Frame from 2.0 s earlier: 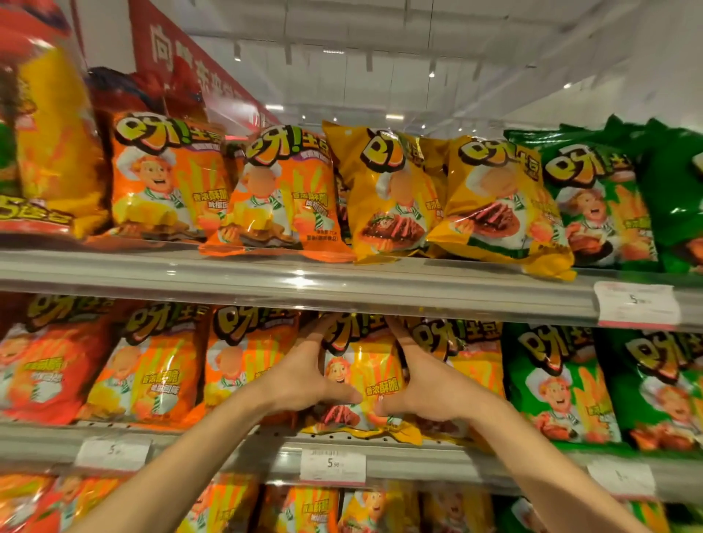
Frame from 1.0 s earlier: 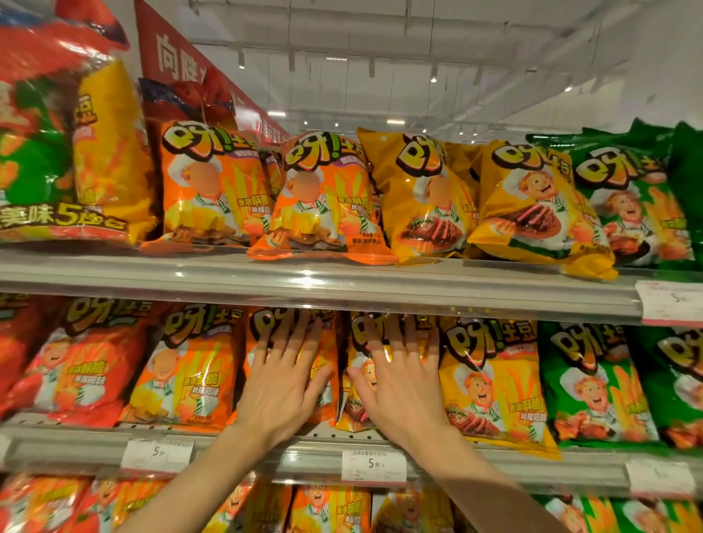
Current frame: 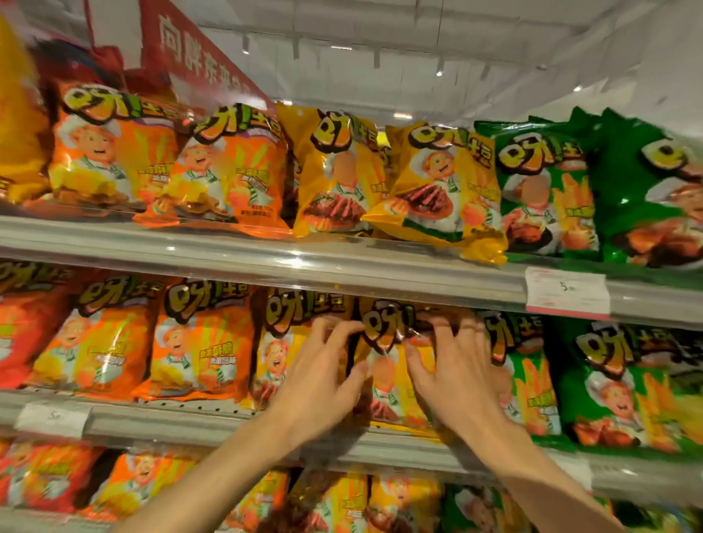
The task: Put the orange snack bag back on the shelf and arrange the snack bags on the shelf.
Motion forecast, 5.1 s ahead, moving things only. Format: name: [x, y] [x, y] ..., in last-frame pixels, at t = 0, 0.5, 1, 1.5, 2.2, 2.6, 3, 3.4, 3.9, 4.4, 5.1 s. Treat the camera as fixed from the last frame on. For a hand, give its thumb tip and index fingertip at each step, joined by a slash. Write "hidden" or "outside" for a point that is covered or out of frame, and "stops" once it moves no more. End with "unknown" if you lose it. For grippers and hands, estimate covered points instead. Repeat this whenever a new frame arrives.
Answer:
yellow potato stick bag: [398, 368] [414, 372] [417, 371] [421, 371] [408, 366] [405, 365] [398, 364] stops
green potato stick bag: [522, 374] [522, 374] [522, 374] [522, 374] [522, 374] [522, 374] [501, 372] [519, 376] [530, 376] [514, 374] [517, 375]
left hand: [368, 362]/[364, 328] [415, 362]/[394, 339] [434, 379]/[392, 345] [411, 357]/[391, 317] [339, 340]/[337, 317] [336, 339]/[327, 318] [476, 370]/[475, 334] [528, 366]/[502, 312] [531, 365]/[505, 310] [551, 361]/[531, 321] [553, 361]/[530, 320]
right hand: [413, 346]/[435, 328] [418, 376]/[439, 332] [428, 380]/[443, 320] [429, 369]/[450, 330] [387, 350]/[404, 351] [386, 336]/[397, 318] [526, 344]/[536, 322] [537, 382]/[541, 309] [552, 378]/[552, 317] [601, 367]/[606, 327] [590, 368]/[599, 327]

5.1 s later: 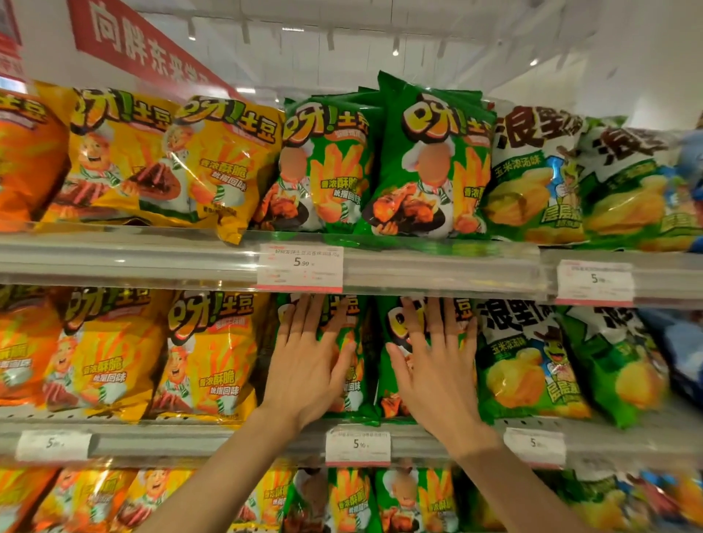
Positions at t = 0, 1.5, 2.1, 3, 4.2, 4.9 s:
green and white corn chip bag: [527, 360] [555, 368] [557, 369] [550, 368] [557, 373] [524, 370]
green and white corn chip bag: [615, 363] [615, 363] [615, 363] [617, 370] [642, 375] [644, 371]
left hand: [350, 341]/[340, 301] [543, 339]/[515, 302] [538, 329]/[508, 296] [652, 358]/[629, 312] [628, 347]/[606, 316] [578, 356]/[547, 323]
right hand: [391, 346]/[410, 304] [558, 357]/[565, 305] [554, 359]/[563, 301] [658, 356]/[651, 322] [681, 373]/[670, 321] [615, 362]/[607, 327]

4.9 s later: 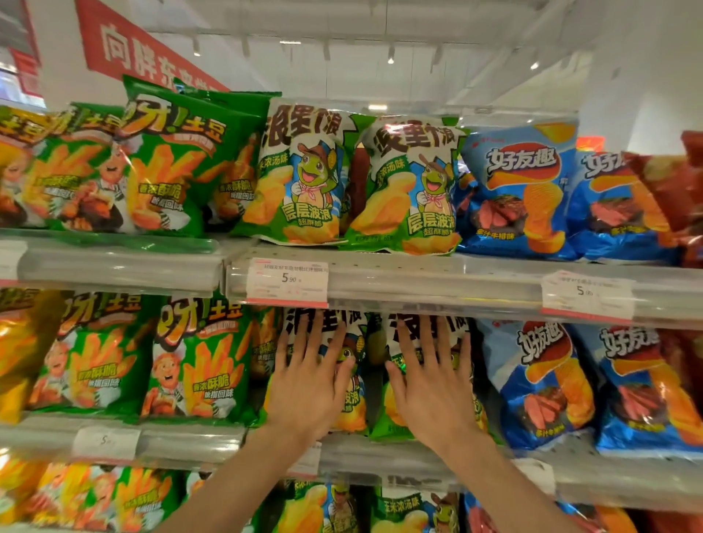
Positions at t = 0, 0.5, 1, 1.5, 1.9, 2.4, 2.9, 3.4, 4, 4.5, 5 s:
blue potato chip bag: [540, 382] [538, 384] [516, 380] [522, 378] [517, 375] [526, 386] [515, 384] [499, 378] stops
blue potato chip bag: [639, 388] [639, 388] [639, 388] [639, 388] [639, 388] [639, 388] [639, 388] [622, 394] [637, 398] [642, 396] [652, 397]
left hand: [348, 358]/[339, 324] [396, 363]/[393, 343] [553, 378]/[524, 321] [547, 363]/[527, 314] [543, 373]/[506, 317] [514, 368]/[511, 325] [467, 363]/[449, 327] [624, 388]/[613, 352] [629, 382]/[614, 329] [665, 398]/[616, 323] [677, 397]/[667, 322]
right hand: [391, 365]/[406, 330] [487, 344]/[498, 315] [567, 373]/[555, 322] [575, 381]/[569, 317] [566, 368]/[559, 316] [564, 376]/[567, 320] [497, 377]/[504, 339] [631, 367]/[622, 339] [660, 378]/[653, 330] [689, 365]/[693, 325] [678, 379]/[670, 334]

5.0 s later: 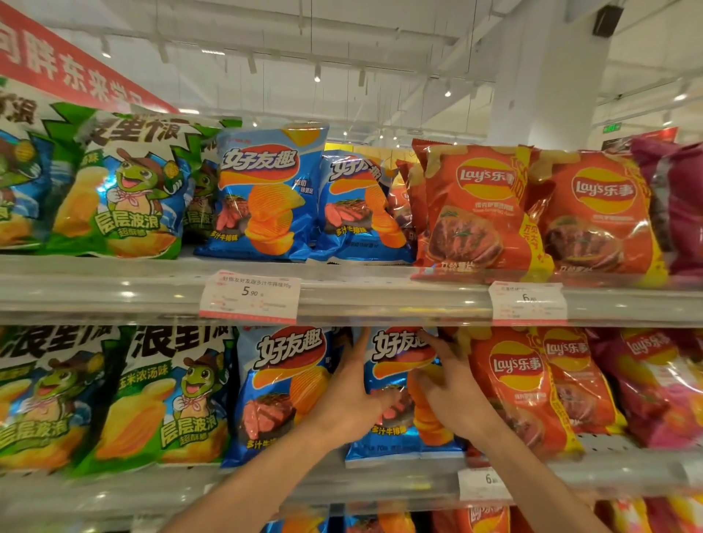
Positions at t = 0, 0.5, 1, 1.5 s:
left hand: [400, 392]/[388, 319] [316, 379]/[306, 345] [307, 394]/[310, 346] [316, 390]/[297, 346]
right hand: [416, 374]/[418, 331] [357, 378]/[372, 353] [357, 382]/[382, 351] [356, 382]/[388, 351]

